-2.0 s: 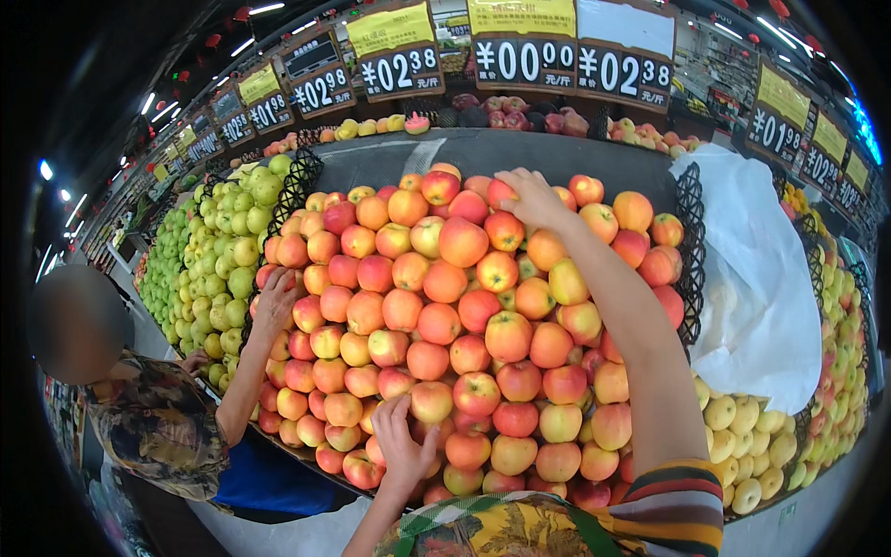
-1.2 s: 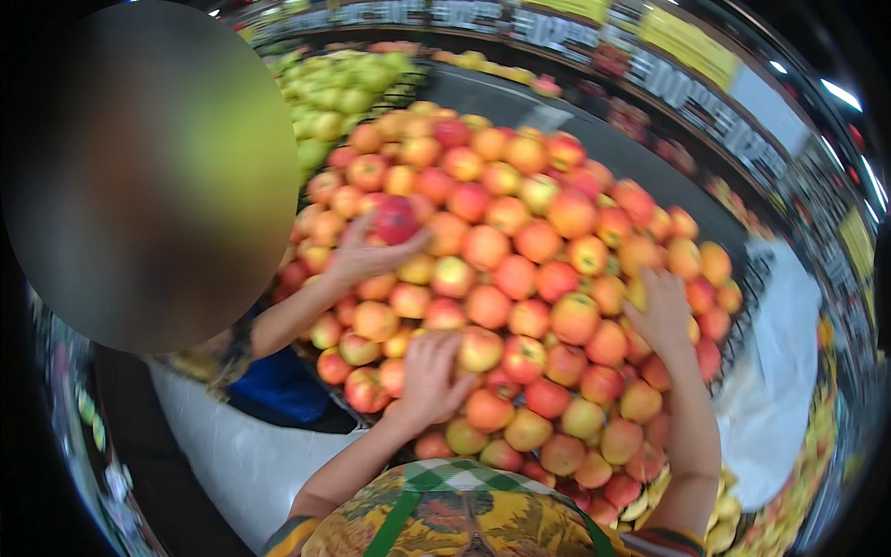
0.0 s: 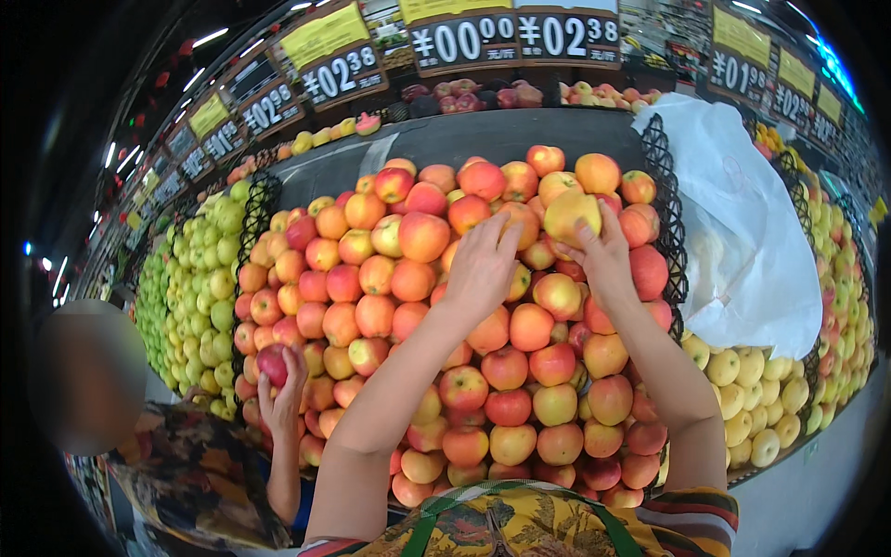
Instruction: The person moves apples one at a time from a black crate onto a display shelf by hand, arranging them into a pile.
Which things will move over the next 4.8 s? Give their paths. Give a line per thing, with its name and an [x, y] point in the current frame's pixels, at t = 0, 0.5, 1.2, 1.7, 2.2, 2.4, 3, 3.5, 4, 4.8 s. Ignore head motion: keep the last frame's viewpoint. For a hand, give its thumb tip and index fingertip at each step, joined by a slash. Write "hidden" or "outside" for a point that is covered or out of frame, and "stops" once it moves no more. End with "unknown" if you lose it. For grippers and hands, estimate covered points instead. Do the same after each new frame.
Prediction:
yellow apple: [572, 217] [612, 231] [513, 226] [519, 220] stops
large orange apple: [517, 226] [518, 234] [452, 339] [455, 336] [455, 333] [451, 311] [453, 306] [539, 282] [572, 288] [561, 284]
red and yellow apple: [557, 295] [557, 295] [557, 295] [554, 293] [552, 292] [551, 291] [568, 276] [615, 257] [608, 247] [560, 229]
left hand: [511, 263]/[517, 223] [520, 254]/[515, 205] [446, 341]/[431, 312] [446, 336]/[433, 311] [447, 333]/[430, 308] [449, 317]/[427, 292] [452, 314]/[424, 287] [550, 307]/[516, 261] [571, 314]/[562, 264] [512, 298]/[517, 265]
right hand: [579, 223]/[582, 200] [633, 223]/[617, 203] [533, 241]/[512, 227] [516, 301]/[500, 272] [517, 299]/[539, 276] [538, 310]/[542, 278] [567, 301]/[564, 257] [638, 240]/[614, 249] [627, 237]/[606, 234] [552, 254]/[568, 211]

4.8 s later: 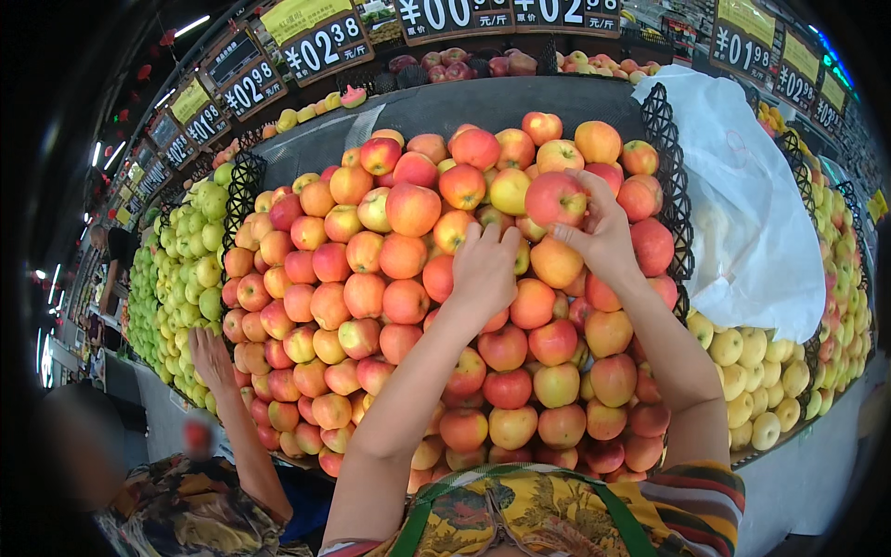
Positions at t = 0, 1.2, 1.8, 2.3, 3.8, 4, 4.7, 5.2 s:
yellow apple: [511, 191] [505, 188] [511, 163] [505, 154] [506, 170] stops
red and yellow apple: [555, 201] [501, 214] [501, 214] [501, 214] [511, 211] [509, 212] [491, 217] hidden
yellow blushed apple: [560, 159] [560, 159] [560, 159] [560, 159] [560, 159] [550, 165] [555, 139] [561, 136]
left hand: [504, 274]/[509, 239] [511, 270]/[489, 242] [509, 265]/[477, 225] [512, 265]/[494, 220] [505, 212]/[487, 196] [504, 216]/[486, 199] [572, 222]/[544, 179] [566, 232]/[573, 182]
right hand: [547, 227]/[563, 182] [514, 196]/[518, 188] [518, 186]/[510, 145] [503, 169]/[515, 138] [572, 147]/[582, 116] [547, 177]/[541, 150] [536, 158]/[551, 117] [541, 141]/[561, 107]

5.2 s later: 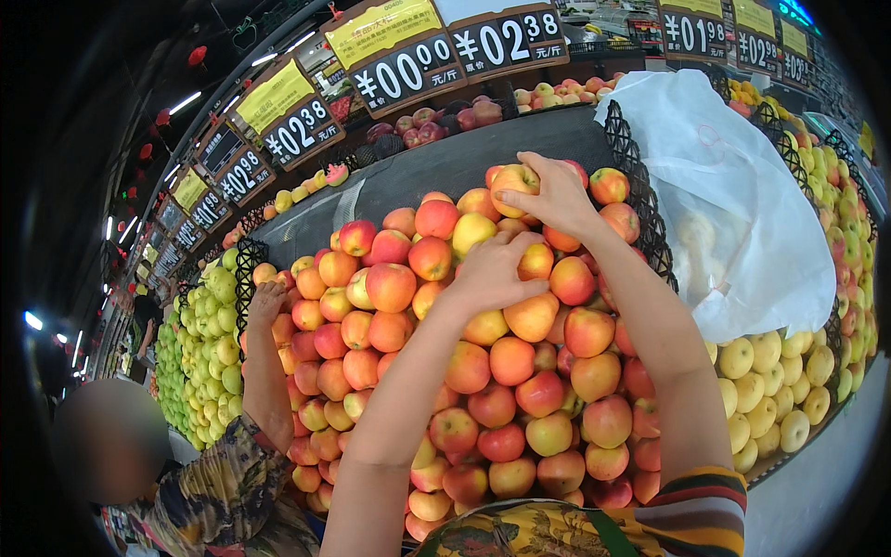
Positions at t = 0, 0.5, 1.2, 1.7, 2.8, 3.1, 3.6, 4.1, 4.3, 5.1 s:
yellow blushed apple: [515, 189] [513, 201] [514, 218] [513, 224] [529, 220] stops
left hand: [540, 282]/[540, 231] [512, 283]/[531, 248] [525, 281]/[513, 245] [521, 286]/[508, 256] [535, 245]/[523, 204] [541, 241]/[525, 202] [541, 242]/[524, 202] [542, 244]/[526, 203] [543, 244]/[526, 204] [548, 247]/[559, 213]
right hand: [500, 198]/[518, 155] [503, 224]/[505, 181] [512, 229]/[505, 205] [509, 237]/[515, 209] [564, 162]/[569, 153] [590, 245]/[595, 213] [603, 229]/[632, 215] [566, 244]/[580, 217] [579, 253]/[565, 212] [568, 293]/[580, 259]

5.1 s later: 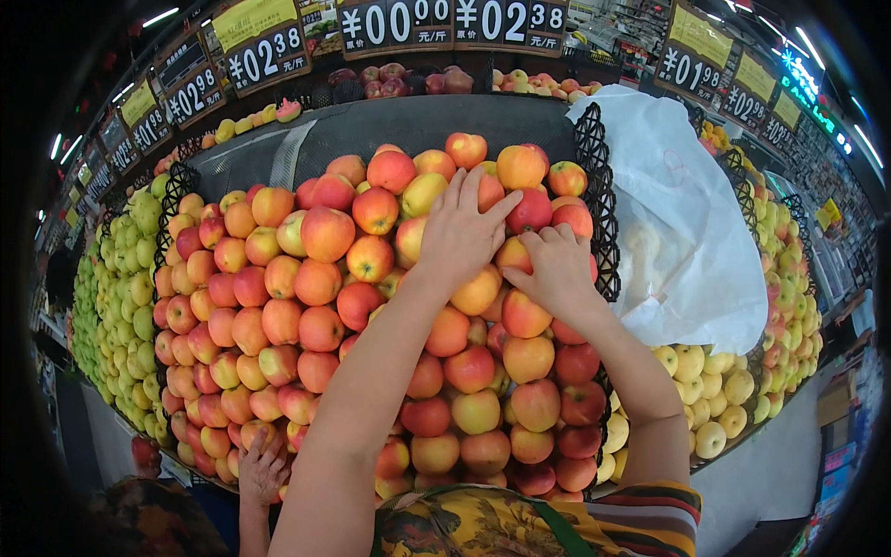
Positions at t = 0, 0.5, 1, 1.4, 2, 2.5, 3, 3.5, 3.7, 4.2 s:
left hand: [498, 223]/[517, 192] [494, 227]/[504, 203] [492, 230]/[513, 205] [493, 223]/[503, 201] [509, 359]/[502, 309] [456, 456]/[433, 416] [399, 486]/[365, 458] [399, 547]/[392, 526] outside/[405, 551] outside
right hand: [509, 273]/[527, 242] [570, 211]/[568, 199] [531, 167]/[544, 143] [501, 177]/[506, 152] [538, 259]/[548, 230] [480, 411]/[473, 377] [434, 487]/[436, 460] [422, 507]/[426, 492] [426, 509]/[436, 498] [424, 508]/[427, 494]

